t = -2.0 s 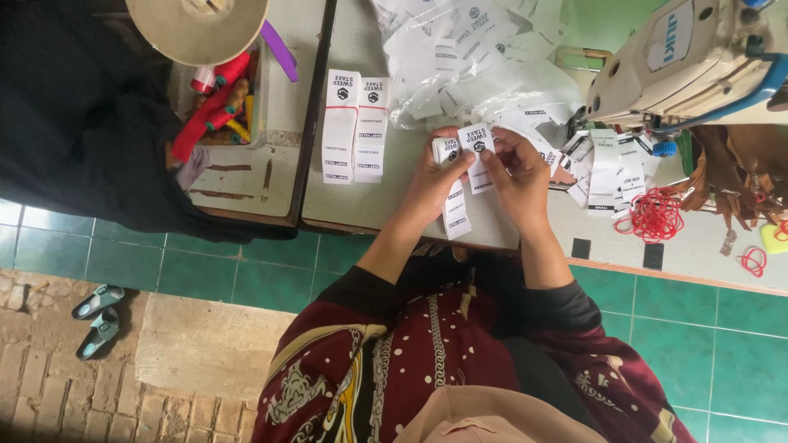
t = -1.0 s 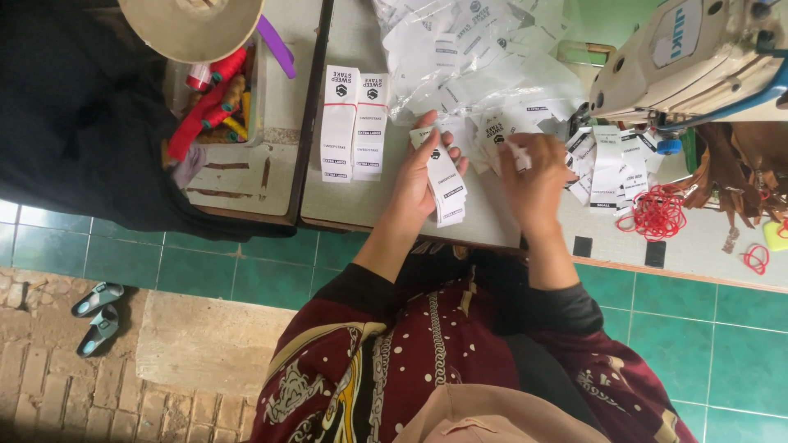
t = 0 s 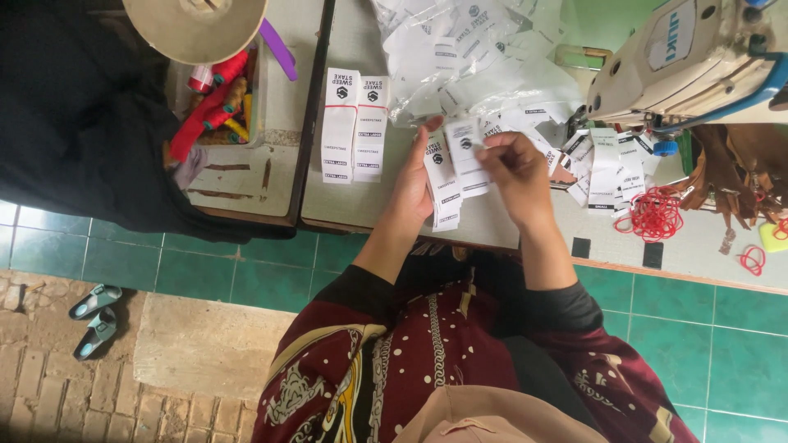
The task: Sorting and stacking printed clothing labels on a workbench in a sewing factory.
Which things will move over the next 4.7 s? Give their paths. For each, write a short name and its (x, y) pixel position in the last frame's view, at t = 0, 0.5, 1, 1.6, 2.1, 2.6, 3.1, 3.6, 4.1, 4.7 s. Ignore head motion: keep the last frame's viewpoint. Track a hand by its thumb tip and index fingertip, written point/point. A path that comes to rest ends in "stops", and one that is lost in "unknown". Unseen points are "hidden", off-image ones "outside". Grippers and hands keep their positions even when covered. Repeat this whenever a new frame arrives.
white printed label: hidden (498, 140) (496, 145) (441, 172) hidden hidden hidden hidden hidden hidden
white printed label: hidden hidden hidden hidden hidden (512, 165) (442, 170) hidden hidden hidden
left hand: (427, 123)/(444, 111) (437, 134)/(436, 119) (422, 133)/(441, 130) (426, 131)/(430, 123) (419, 131)/(422, 117) (422, 131)/(436, 120) stops
right hand: (476, 154)/(481, 146) (505, 150)/(513, 142) (509, 151)/(515, 147) (438, 172)/(460, 160) (462, 169)/(476, 158) (509, 167)/(516, 163) (447, 174)/(464, 159) (503, 335)/(492, 350) (514, 340)/(487, 350) (525, 143)/(522, 134)

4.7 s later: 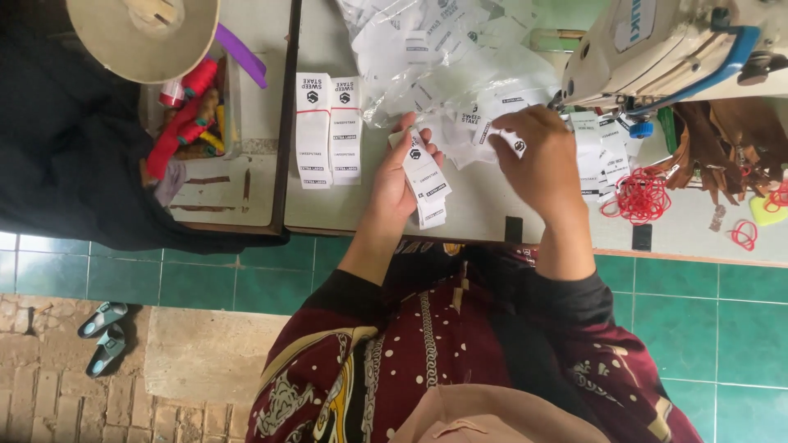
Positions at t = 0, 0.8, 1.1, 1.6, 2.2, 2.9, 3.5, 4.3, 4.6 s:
stack of white printed labels: (425, 178) (424, 180) (423, 188) (425, 193) (421, 181) (423, 184) (426, 185) (429, 194) (429, 193)
white printed label: (507, 139) (468, 160) (426, 130) (442, 154) (419, 171) hidden hidden hidden hidden
white printed label: hidden hidden hidden (501, 133) (501, 133) (481, 124) (424, 183) hidden hidden
white printed label: hidden hidden hidden hidden hidden hidden hidden (442, 144) (450, 158)
left hand: (408, 132)/(411, 117) (408, 131)/(415, 125) (401, 128)/(420, 121) (427, 137)/(423, 126) (410, 133)/(410, 119) (407, 132)/(411, 119) (425, 141)/(420, 122) (448, 159)/(437, 125) (438, 145)/(434, 138)
right hand: (501, 135)/(496, 126) (468, 136)/(464, 132) (444, 113)/(440, 104) (451, 179)/(455, 149) (417, 190)/(415, 171) (493, 131)/(494, 110) (476, 135)/(473, 137) (461, 158)/(448, 129) (465, 141)/(467, 126)

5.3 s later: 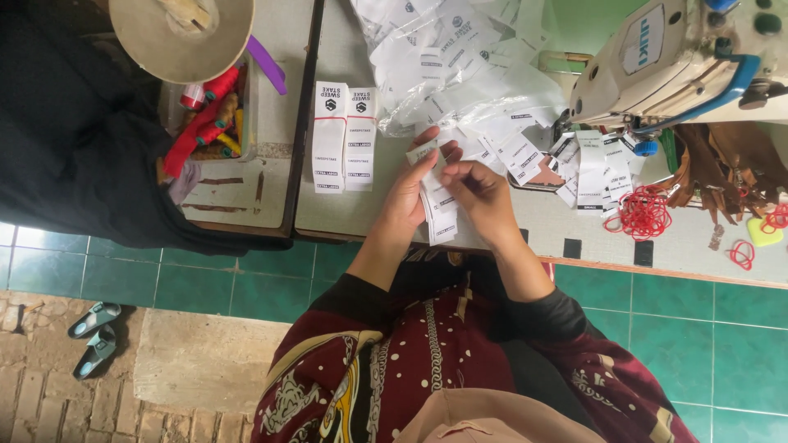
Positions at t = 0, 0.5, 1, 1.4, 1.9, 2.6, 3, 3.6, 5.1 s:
white printed label: hidden hidden hidden hidden hidden (502, 145) (504, 145) (473, 122) (448, 185)
right hand: (441, 178)/(441, 173) (442, 187)/(439, 176) (500, 126)/(498, 107) (482, 109)/(471, 83) (498, 151)/(503, 128) (515, 156)/(523, 159) (519, 163)/(519, 111) (466, 129)/(475, 98) (459, 201)/(436, 175)

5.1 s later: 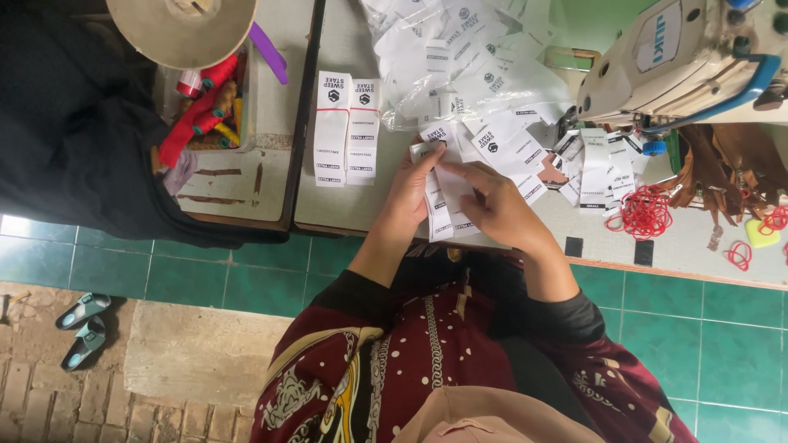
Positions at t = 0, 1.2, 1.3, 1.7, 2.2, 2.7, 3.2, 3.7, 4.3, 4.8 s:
white printed label: (502, 158) (502, 158) (502, 158) (499, 156) (438, 169) (434, 173) hidden hidden hidden hidden
white printed label: hidden hidden hidden hidden hidden hidden hidden hidden (507, 138) (497, 157)
left hand: (445, 145)/(438, 136) (423, 137)/(418, 120) (419, 135)/(417, 120) (421, 135)/(435, 127) (402, 134)/(428, 123) (409, 137)/(426, 121) (422, 136)/(426, 127) (432, 140)/(439, 130) (435, 140)/(446, 136) (434, 139)/(447, 136)
right hand: (465, 198)/(443, 171) (462, 172)/(469, 156) (498, 161)/(513, 145) (510, 170)/(520, 161) (446, 178)/(449, 165) (441, 176)/(445, 170) (471, 156)/(471, 155) (489, 112)/(504, 103) (514, 144)/(513, 139) (513, 163)/(497, 154)

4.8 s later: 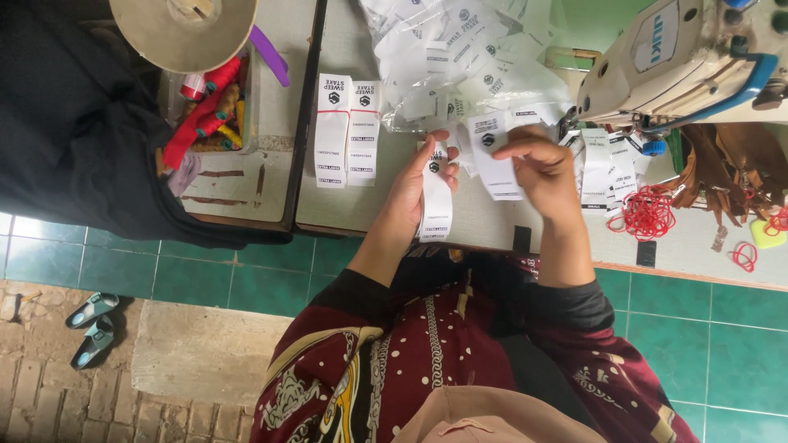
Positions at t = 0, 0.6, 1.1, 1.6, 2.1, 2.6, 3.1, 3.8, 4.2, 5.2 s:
white printed label: (495, 156) (438, 185) hidden hidden hidden hidden hidden hidden hidden hidden
white printed label: hidden (500, 126) (494, 125) (570, 154) (593, 163) stops
white printed label: hidden hidden hidden hidden hidden hidden (491, 148) (496, 167) (442, 186) hidden
left hand: (432, 139)/(445, 136) (433, 142)/(432, 124) (437, 145)/(437, 138) (436, 145)/(438, 137) (439, 145)/(437, 135) (434, 145)/(436, 137) (433, 144)/(436, 135) (434, 144)/(438, 135) (425, 132)/(446, 130) (436, 145)/(439, 144)
right hand: (511, 163)/(494, 154) (449, 183)/(446, 169) (499, 135)/(506, 113) (546, 163)/(538, 157) (629, 196)/(625, 171) (514, 173)/(519, 134) (505, 201)/(494, 180) (503, 143)/(493, 140) (449, 163)/(440, 144) (480, 146)/(497, 134)

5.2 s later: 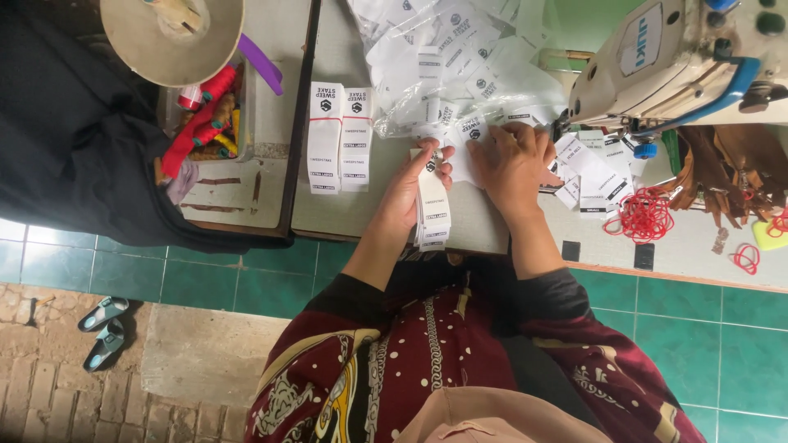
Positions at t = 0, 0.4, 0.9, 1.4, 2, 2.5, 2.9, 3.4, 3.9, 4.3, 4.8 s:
stack of white printed labels: (432, 199) (431, 202) (433, 202) (433, 202) (434, 203) (436, 203) (437, 206) (438, 206) (435, 196) (429, 188) (427, 183)
white printed label: (477, 138) (480, 160) (475, 166) (454, 173) (452, 172) (457, 164) (455, 162) (460, 163) (439, 166) hidden hidden
left hand: (431, 147)/(434, 145) (435, 149)/(436, 145) (448, 156)/(448, 142) (452, 157)/(446, 148) (452, 155)/(447, 148) (447, 150)/(439, 146) (456, 154)/(447, 152) (455, 158)/(447, 158) (408, 138)/(427, 120) (411, 135)/(417, 127) (415, 139)/(409, 123)
right hand: (475, 147)/(492, 135) (488, 141)/(490, 141) (477, 144)/(478, 151) (470, 212)/(468, 161) (476, 209)/(470, 168) (486, 189)/(491, 167) (471, 179)/(473, 177) (453, 160)/(457, 162) (443, 170)/(452, 148) (409, 200)/(432, 153) (409, 211)/(428, 173)

